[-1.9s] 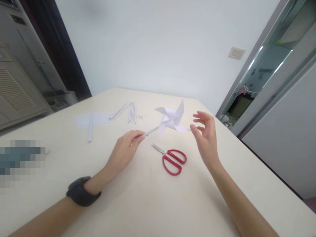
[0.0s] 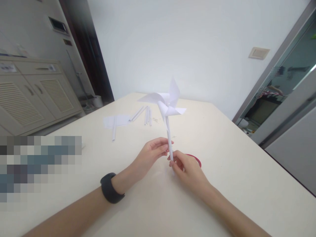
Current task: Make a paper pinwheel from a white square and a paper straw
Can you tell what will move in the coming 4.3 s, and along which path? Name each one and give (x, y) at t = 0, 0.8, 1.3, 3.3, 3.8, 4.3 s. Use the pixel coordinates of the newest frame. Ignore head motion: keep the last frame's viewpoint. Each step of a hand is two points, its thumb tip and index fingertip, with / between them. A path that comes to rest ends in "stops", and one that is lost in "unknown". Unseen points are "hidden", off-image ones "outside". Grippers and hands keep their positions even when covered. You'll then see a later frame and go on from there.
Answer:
white paper pinwheel on a stick: (166, 113) (163, 115) (200, 109) hidden (221, 132) (221, 132)
left hand: (170, 145)/(175, 143) (170, 147)/(174, 146) (167, 147)/(169, 148) (165, 146)/(166, 145) (162, 145)/(165, 144) (159, 142)/(162, 142)
right hand: (174, 163)/(172, 165) (176, 158)/(171, 160) (207, 138)/(204, 139) unknown

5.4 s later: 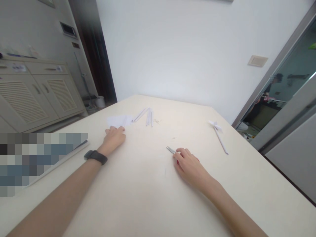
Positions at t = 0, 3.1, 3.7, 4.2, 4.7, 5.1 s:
white paper square: (120, 121) (120, 126) (120, 125) (114, 118) (157, 141) (167, 160)
white paper straw: hidden (128, 135) (147, 129) stops
left hand: (126, 135)/(123, 130) (116, 132)/(114, 128) (115, 131)/(112, 127) (111, 123)/(109, 121) (143, 130)/(147, 132) (161, 142)/(166, 147)
right hand: (178, 162)/(175, 162) (178, 164)/(174, 161) (177, 164)/(174, 161) (177, 164)/(174, 161) (177, 160)/(174, 155) (177, 153)/(177, 148)

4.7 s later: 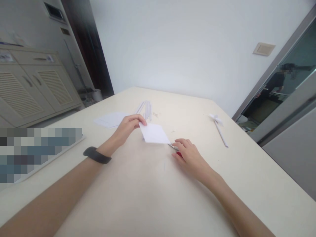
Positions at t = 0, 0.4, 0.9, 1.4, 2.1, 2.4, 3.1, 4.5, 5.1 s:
white paper square: (155, 134) (168, 157) (161, 155) (177, 133) (179, 137) (175, 140) (170, 140) (178, 145) (180, 144)
left hand: (140, 123)/(145, 125) (159, 135)/(164, 140) (164, 136)/(166, 133) (168, 137)/(173, 133) (173, 149)/(175, 150) (172, 147)/(177, 147) (166, 131)/(172, 142) (168, 156)/(172, 155) (169, 153)/(169, 153)
right hand: (176, 153)/(173, 149) (177, 147)/(177, 141) (175, 146)/(178, 149) (188, 138)/(188, 138) (190, 138)/(185, 130) (189, 145)/(177, 134) (184, 150)/(170, 137) (177, 149)/(178, 147) (179, 149)/(178, 143)

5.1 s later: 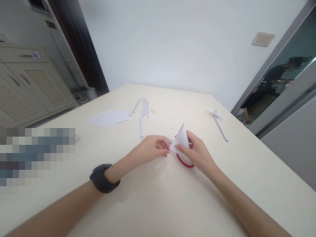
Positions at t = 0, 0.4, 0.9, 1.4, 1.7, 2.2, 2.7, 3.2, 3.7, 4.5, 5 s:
white paper square: (180, 142) (180, 142) (181, 144) (182, 144) (182, 144) (180, 145) (180, 145) (179, 145) (177, 150) stops
left hand: (169, 151)/(169, 151) (171, 150)/(169, 152) (171, 145)/(168, 149) (171, 146)/(169, 150) (171, 146)/(168, 150) (170, 146)/(167, 149) (169, 145)/(166, 148) (169, 147)/(167, 149) (174, 151)/(176, 150) (174, 151)/(174, 150) (173, 153)/(173, 152)
right hand: (178, 146)/(177, 141) (179, 146)/(177, 140) (178, 143)/(179, 140) (181, 142)/(179, 141) (181, 143)/(179, 142) (186, 141)/(185, 141) (184, 139)/(187, 143) (184, 139)/(188, 144) (180, 142)/(185, 147) (182, 140)/(183, 145) (181, 140)/(182, 145)

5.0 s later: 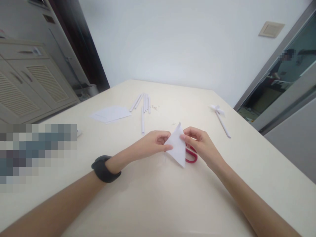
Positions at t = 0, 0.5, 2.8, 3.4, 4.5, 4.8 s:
white paper square: (177, 145) (177, 150) (176, 155) (178, 157) (166, 146) (167, 146)
left hand: (174, 148)/(174, 148) (174, 151)/(175, 150) (173, 155)/(176, 152) (173, 159)/(181, 153) (173, 138)/(170, 139) (173, 138)/(169, 138)
right hand: (182, 136)/(183, 140) (181, 137)/(186, 143) (185, 133)/(185, 137) (185, 134)/(188, 140) (177, 143)/(177, 149) (180, 143)/(182, 149)

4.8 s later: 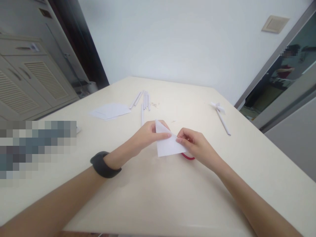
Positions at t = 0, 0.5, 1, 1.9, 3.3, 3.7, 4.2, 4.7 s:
white paper square: (167, 143) (170, 139) (173, 144) (163, 161) (174, 156) (181, 159) (183, 160) (180, 140)
left hand: (173, 135)/(168, 135) (165, 125)/(168, 129) (169, 136)/(170, 137) (173, 151)/(169, 153) (175, 143)/(166, 150) (179, 154)/(171, 161) (176, 166)/(162, 171) (176, 147)/(161, 154)
right hand: (179, 139)/(181, 145) (183, 135)/(183, 140) (186, 136)/(186, 140) (180, 148)/(182, 152) (188, 126)/(191, 144) (180, 137)/(187, 150) (189, 132)/(195, 144) (183, 132)/(186, 149)

